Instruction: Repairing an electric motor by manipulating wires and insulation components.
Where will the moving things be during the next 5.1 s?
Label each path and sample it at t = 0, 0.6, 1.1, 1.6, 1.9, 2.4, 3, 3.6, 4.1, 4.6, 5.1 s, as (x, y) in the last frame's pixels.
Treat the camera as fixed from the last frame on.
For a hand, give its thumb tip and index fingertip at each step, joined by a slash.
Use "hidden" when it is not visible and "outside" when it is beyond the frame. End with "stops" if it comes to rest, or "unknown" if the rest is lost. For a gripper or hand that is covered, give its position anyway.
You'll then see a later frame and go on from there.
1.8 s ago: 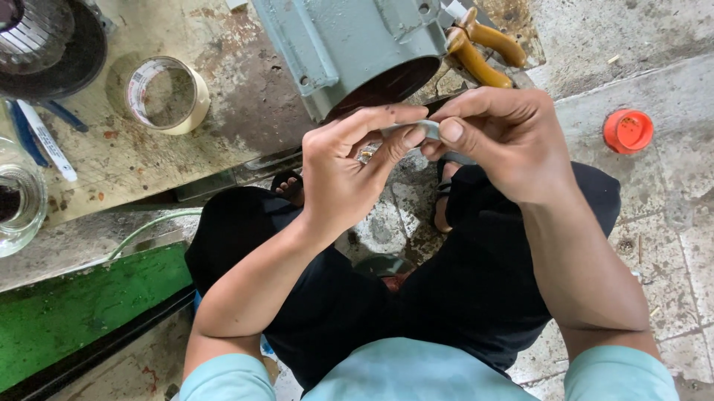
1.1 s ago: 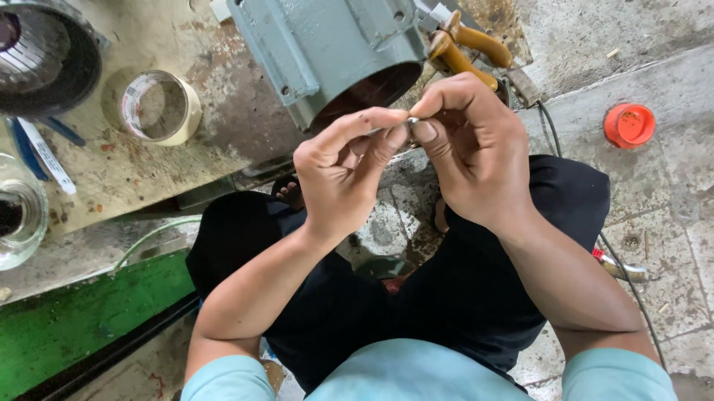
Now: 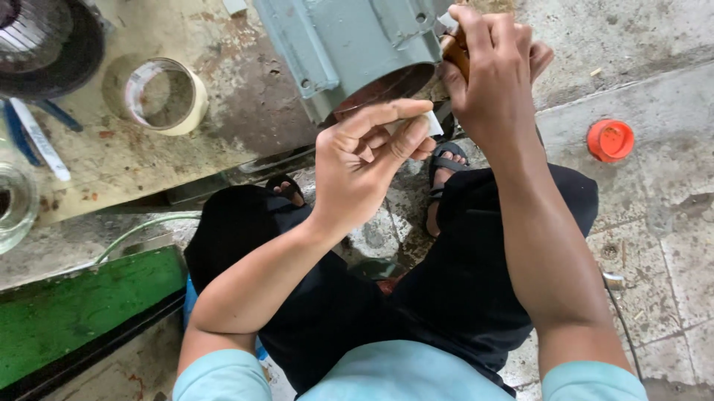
small white insulation paper piece: (431, 124) (407, 115) (410, 118) (411, 125) (410, 117) (436, 144) (430, 132) (422, 121) stops
yellow-handled long-nose pliers: (455, 47) (453, 146) (462, 151) (471, 151) (492, 120) (494, 120) (481, 134) (480, 134) (466, 138) (469, 135) (478, 133)
left hand: (423, 138)/(424, 105) (400, 132)/(397, 105) (406, 133)/(403, 108) (414, 138)/(412, 110) (422, 144)/(428, 118) (433, 153)/(433, 125) (420, 142)/(423, 124) (419, 126)/(412, 109) (433, 135)/(427, 115) (414, 125)/(419, 113) (429, 136)/(424, 115)
right hand: (448, 54)/(458, 8) (440, 171)/(428, 129) (430, 165)/(430, 122) (439, 169)/(433, 130) (451, 155)/(457, 83) (451, 142)/(446, 139) (434, 142)/(440, 132) (432, 139)/(438, 121) (433, 136)/(441, 116) (430, 138)/(439, 130) (432, 136)/(440, 122)

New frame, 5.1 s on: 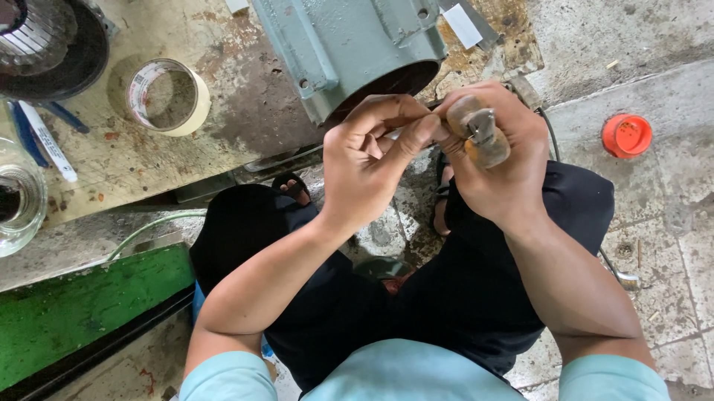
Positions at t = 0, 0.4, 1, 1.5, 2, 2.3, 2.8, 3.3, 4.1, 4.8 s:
small white insulation paper piece: (424, 122) (426, 118) (418, 109) (423, 105) (423, 152) (438, 115) (427, 115) (415, 116) (423, 112) (430, 109)
yellow-handled long-nose pliers: (480, 131) (479, 128) (464, 135) (487, 35) (471, 43) stops
left hand: (429, 135)/(424, 113) (417, 130)/(416, 103) (414, 127)/(412, 105) (408, 122)/(404, 73) (418, 134)/(419, 92) (433, 137)/(427, 106) (426, 142)/(421, 108) (412, 131)/(400, 98) (429, 140)/(423, 110) (419, 136)/(413, 109)
right hand: (433, 134)/(441, 120) (446, 158)/(440, 132) (435, 137)/(444, 116) (481, 56)/(507, 30) (428, 149)/(435, 143) (445, 122)/(458, 107) (435, 118)/(441, 102) (424, 138)/(435, 105) (430, 117)/(447, 102) (432, 109)/(450, 98)

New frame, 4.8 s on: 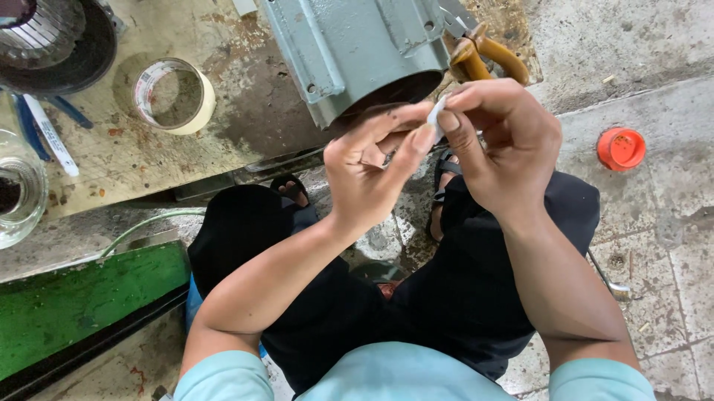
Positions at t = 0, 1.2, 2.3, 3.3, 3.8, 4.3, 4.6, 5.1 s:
small white insulation paper piece: (436, 115) (393, 87) hidden hidden hidden hidden hidden hidden
grey-blue electric motor housing: (357, 50) (361, 50) (389, 46) (393, 47) (387, 49) (401, 45) (399, 47) (361, 49)
left hand: (425, 141)/(420, 114) (363, 106)/(273, 22) (392, 99)/(324, 8) (379, 103)/(320, 10) (375, 106)/(316, 12) (373, 103)/(331, 0) (369, 101)/outside (355, 109)/outside
right hand: (438, 115)/(455, 105) (403, 91)/(403, 85) (409, 78)/(417, 65) (409, 86)/(415, 91) (400, 91)/(409, 77) (420, 79)/(429, 68) (419, 78)/(430, 65) (406, 89)/(447, 76)

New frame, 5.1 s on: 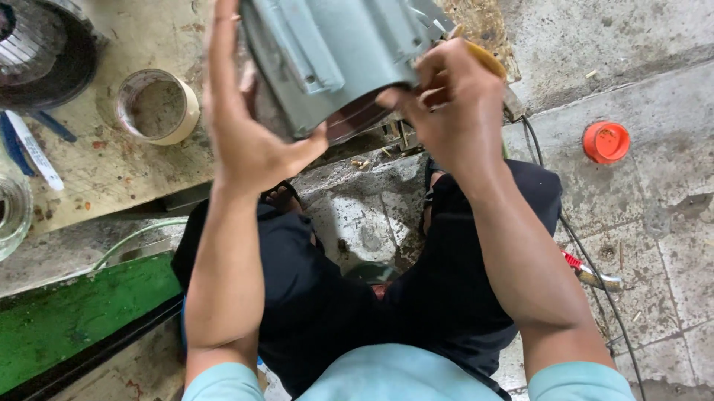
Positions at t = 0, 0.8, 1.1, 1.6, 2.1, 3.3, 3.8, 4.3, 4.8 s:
yellow-handled long-nose pliers: (466, 47) (466, 47) (466, 47) (466, 47) (466, 47) (466, 47) (466, 47) (466, 47) (451, 47)
grey-blue electric motor housing: (332, 56) (322, 57) (312, 65) stops
left hand: (333, 115)/(228, 9) (322, 118)/(234, 15) (381, 163)/(387, 159) (400, 136)/(399, 113) (394, 138)/(393, 117) (407, 134)/(397, 118) (397, 135)/(390, 119) (396, 147)/(392, 122) (390, 130)/(390, 103)
right hand: (383, 93)/(421, 80) (392, 17)/(394, 22) outside (392, 147)/(403, 122) (415, 146)/(418, 133) (416, 123)/(416, 116) (402, 135)/(409, 127) (397, 140)/(407, 130) (423, 78)/(452, 24)

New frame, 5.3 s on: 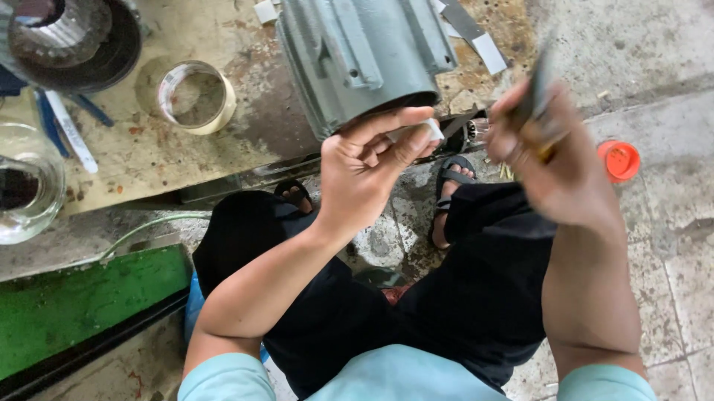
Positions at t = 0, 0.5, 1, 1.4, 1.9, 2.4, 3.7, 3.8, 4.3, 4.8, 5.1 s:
yellow-handled long-nose pliers: (535, 120) (469, 166) (493, 139) (502, 146) (516, 141) (509, 153) (492, 161) (495, 161) (479, 156) (495, 134) (470, 159)
small white insulation paper piece: (432, 129) (431, 131) (443, 136) (452, 139) (454, 145) (453, 143) (454, 138) (452, 137) (444, 132) (435, 127) (440, 125)
left hand: (423, 144)/(422, 114) (429, 144)/(430, 120) (439, 148)/(424, 119) (445, 152)/(447, 127) (445, 151)/(455, 131) (440, 152)/(451, 132) (446, 147)/(448, 126) (446, 147)/(447, 128) (436, 134)/(438, 131) (433, 138)/(437, 114) (434, 137)/(435, 114)
right hand: (492, 145)/(496, 114) (446, 185)/(437, 160) (448, 171)/(463, 103) (465, 155)/(472, 141) (466, 152)/(459, 141) (454, 157)/(463, 141) (448, 149)/(459, 137) (443, 148)/(460, 140) (436, 155)/(443, 140) (450, 160)/(454, 145) (444, 183)/(434, 149)

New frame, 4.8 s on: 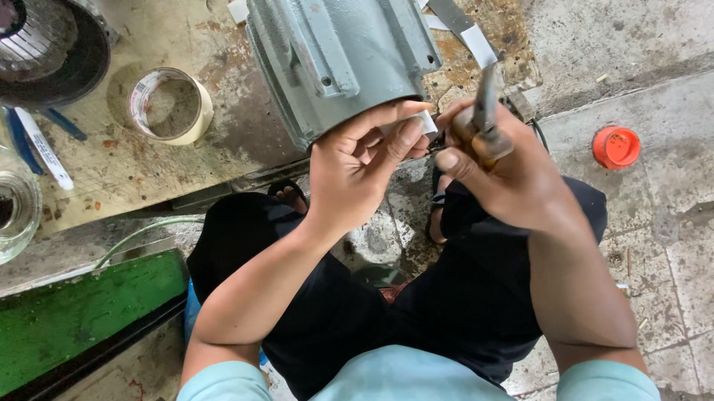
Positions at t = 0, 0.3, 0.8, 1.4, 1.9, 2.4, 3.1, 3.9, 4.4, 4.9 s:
yellow-handled long-nose pliers: (483, 129) (459, 156) (496, 112) (470, 42) stops
small white insulation paper piece: (419, 124) (426, 122) (423, 114) (437, 151) (447, 144) (442, 139) (434, 132) (435, 128) (435, 126) (423, 136)
left hand: (418, 136)/(421, 110) (420, 134)/(420, 109) (416, 129)/(416, 101) (422, 145)/(424, 113) (442, 153)/(441, 126) (443, 156)/(437, 131) (426, 144)/(416, 116) (433, 149)/(433, 117) (424, 145)/(414, 113) (423, 165)/(414, 125)
right hand: (439, 158)/(443, 141) (434, 180)/(422, 145) (471, 111)/(489, 77) (457, 163)/(452, 162) (459, 142)/(468, 135) (451, 136)/(460, 120) (440, 152)/(452, 121) (443, 125)/(461, 110) (442, 132)/(459, 95) (422, 168)/(429, 143)

